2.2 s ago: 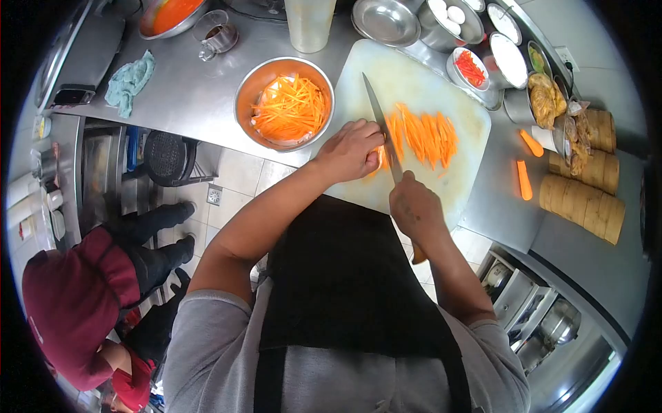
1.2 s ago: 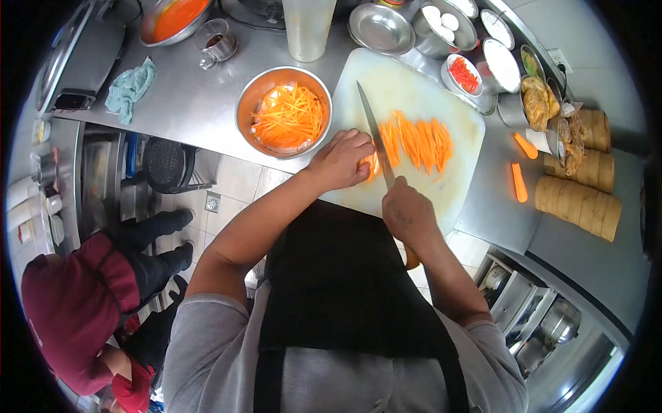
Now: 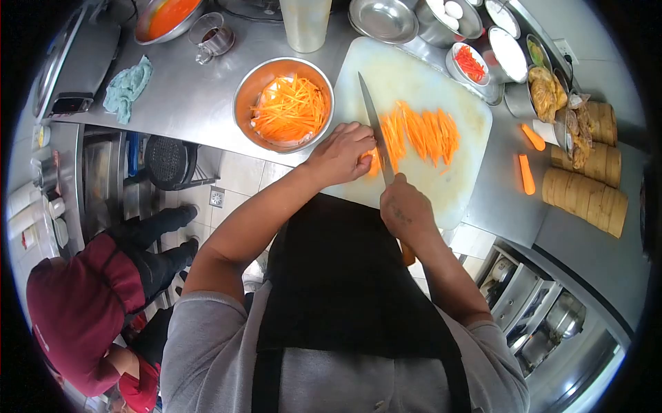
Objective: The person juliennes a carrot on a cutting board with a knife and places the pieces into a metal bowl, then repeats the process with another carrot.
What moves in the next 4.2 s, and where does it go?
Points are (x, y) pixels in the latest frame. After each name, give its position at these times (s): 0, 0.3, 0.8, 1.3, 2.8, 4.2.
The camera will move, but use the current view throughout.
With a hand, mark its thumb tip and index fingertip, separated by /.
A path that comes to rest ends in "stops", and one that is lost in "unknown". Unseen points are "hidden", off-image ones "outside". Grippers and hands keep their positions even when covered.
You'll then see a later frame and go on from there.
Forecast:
chef's knife with yellow handle: (385, 161) (383, 159) (410, 151) (404, 164) (382, 152) (386, 133)
right hand: (388, 186)/(397, 189) (386, 184)/(394, 186) (417, 173)/(423, 174) (409, 187)/(415, 187) (389, 177)/(395, 179) (388, 155)/(396, 156)

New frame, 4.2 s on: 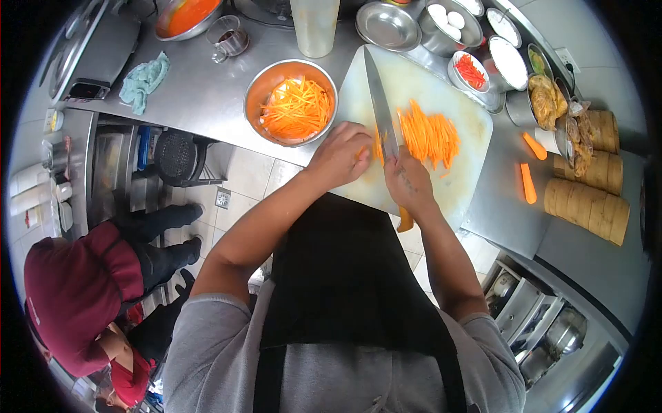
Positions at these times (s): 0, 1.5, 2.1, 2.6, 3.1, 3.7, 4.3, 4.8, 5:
chef's knife with yellow handle: (387, 134) (383, 140) (380, 141) (381, 153) (383, 156) (379, 149) (380, 153) (380, 150) (378, 155)
right hand: (388, 154)/(396, 156) (389, 162)/(395, 162) (385, 165)/(393, 167) (386, 178)/(394, 180) (387, 171)/(395, 173) (385, 167)/(394, 168) (385, 173)/(394, 175) (387, 166)/(394, 168) (380, 173)/(389, 174)

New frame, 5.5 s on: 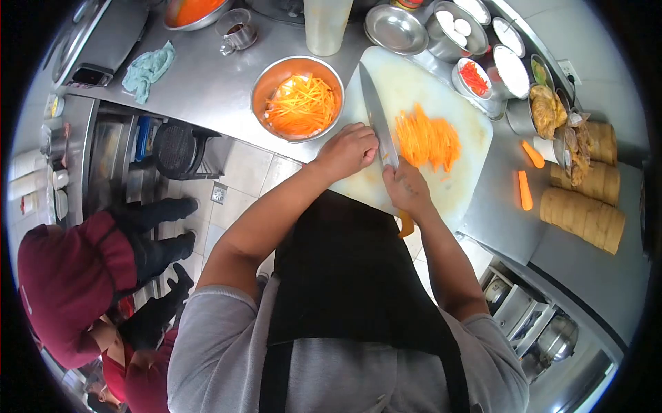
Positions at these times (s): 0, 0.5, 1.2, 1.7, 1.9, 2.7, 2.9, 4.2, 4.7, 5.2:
chef's knife with yellow handle: (385, 145) (447, 149) (507, 174) (449, 184) (465, 196) (463, 116) stops
bunch of julienned carrot strips: (427, 139) (438, 148) (429, 142) (429, 142) (429, 142) (432, 140) (423, 137) (294, 87) (296, 89) (296, 102)
left hand: (371, 148)/(370, 146) (431, 177)/(430, 149) (418, 181)/(395, 149) (478, 220)/(478, 178) (441, 190)/(426, 154) (424, 156)/(417, 147) (421, 147)/(424, 141) (237, 72)/(256, 70) (247, 78)/(260, 76) (388, 113)/(386, 95)
right hand: (388, 164)/(395, 165) (466, 182)/(480, 171) (537, 201)/(541, 186) (482, 203)/(474, 199) (495, 215)/(488, 211) (448, 148)/(465, 130) (412, 133)/(437, 115) (314, 103)/(292, 71) (295, 120)/(293, 111) (415, 88)/(421, 84)

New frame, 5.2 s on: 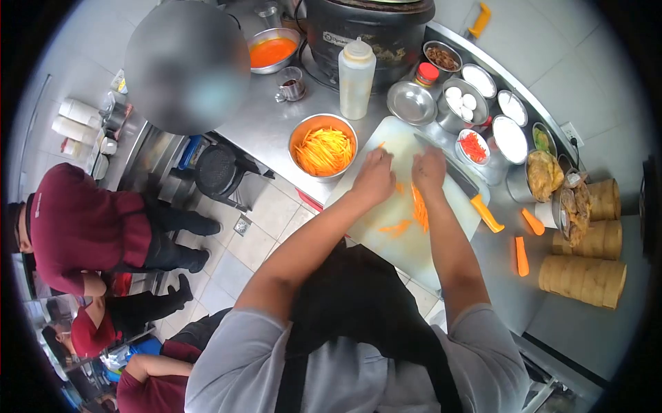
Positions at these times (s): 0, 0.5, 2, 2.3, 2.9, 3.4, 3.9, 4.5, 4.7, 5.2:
metal bowl of carrot strips: (323, 147) (323, 147) (323, 147) (323, 147) (294, 165) (322, 271) (365, 266) (373, 271) (374, 265) (364, 270)
bunch of julienned carrot strips: (325, 151) (325, 151) (325, 151) (325, 151) (298, 169) (324, 273) (365, 268) (374, 271) (375, 265) (363, 265)
left hand: (390, 168)/(390, 154) (406, 174)/(409, 169) (405, 197)/(405, 193) (342, 190)/(339, 195) (273, 185)/(272, 177) (302, 281)/(303, 280) (346, 274)/(346, 276) (359, 278)/(358, 278) (359, 276)/(352, 274) (349, 283)/(346, 281)
right hand: (419, 153)/(424, 150) (427, 212)/(432, 199) (450, 190)/(445, 189) (323, 123)/(326, 116) (386, 166)/(384, 158) (426, 227)/(433, 201) (370, 261)/(364, 238) (388, 284)/(382, 261) (380, 273)/(374, 251) (367, 295)/(352, 280)

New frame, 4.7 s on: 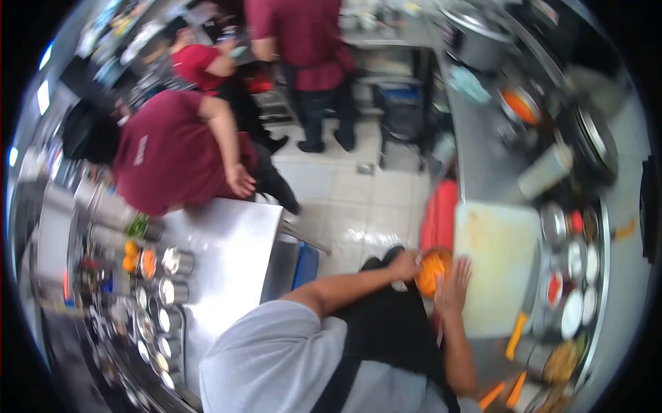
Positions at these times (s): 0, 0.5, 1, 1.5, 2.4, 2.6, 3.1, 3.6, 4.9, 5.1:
chef's knife with yellow handle: (530, 293) (530, 293) (530, 293) (530, 293) (530, 293) (527, 303) (507, 304) (487, 311) (489, 317) (489, 323)
metal bowl of carrot strips: (434, 273) (431, 263) (426, 242) (473, 157) (498, 172) stops
bunch of julienned carrot strips: (433, 274) (433, 260) (423, 243) (471, 158) (495, 176) stops
thick peeled carrot: (491, 395) (491, 395) (491, 395) (497, 394) (492, 262) (492, 262) (492, 262) (495, 257) (505, 259) (504, 260)
left hand: (421, 264)/(417, 259) (416, 257)/(413, 254) (408, 234)/(403, 231) (457, 149)/(459, 147) (487, 224)/(495, 220) (485, 219)/(490, 217) (477, 250)/(490, 249) (494, 272)/(498, 269) (496, 275)/(507, 274) (496, 274)/(506, 273)
right hand: (441, 274)/(459, 255) (420, 272)/(426, 252) (438, 250)/(439, 248) (491, 393)/(499, 399) (507, 296)/(520, 298) (518, 325)/(529, 327) (501, 317)/(508, 315) (483, 321)/(484, 325) (487, 333)/(489, 336) (486, 341)/(487, 345)

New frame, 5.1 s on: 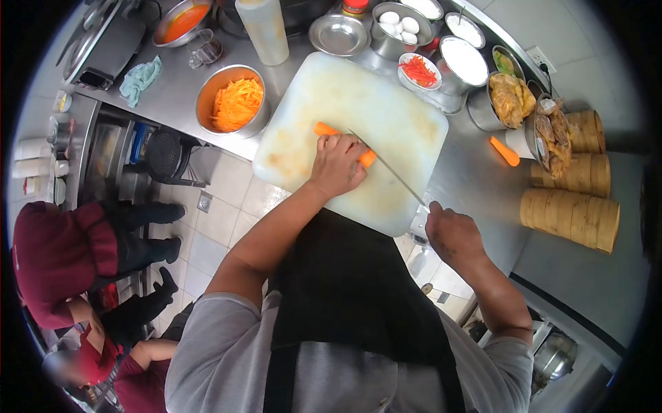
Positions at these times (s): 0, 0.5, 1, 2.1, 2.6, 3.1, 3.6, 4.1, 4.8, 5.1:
chef's knife with yellow handle: (413, 194) (389, 165) (400, 178) (383, 160) (374, 151) (372, 149) (368, 148) (373, 158) (379, 166) (373, 158)
right hand: (433, 218)/(438, 215) (400, 184)/(404, 182) (415, 197)/(421, 197) (397, 179)/(403, 181) (384, 166)/(390, 166) (378, 165)/(385, 166) (373, 166)/(379, 166) (379, 178)/(385, 178) (390, 182)/(397, 186) (376, 177)/(382, 179)

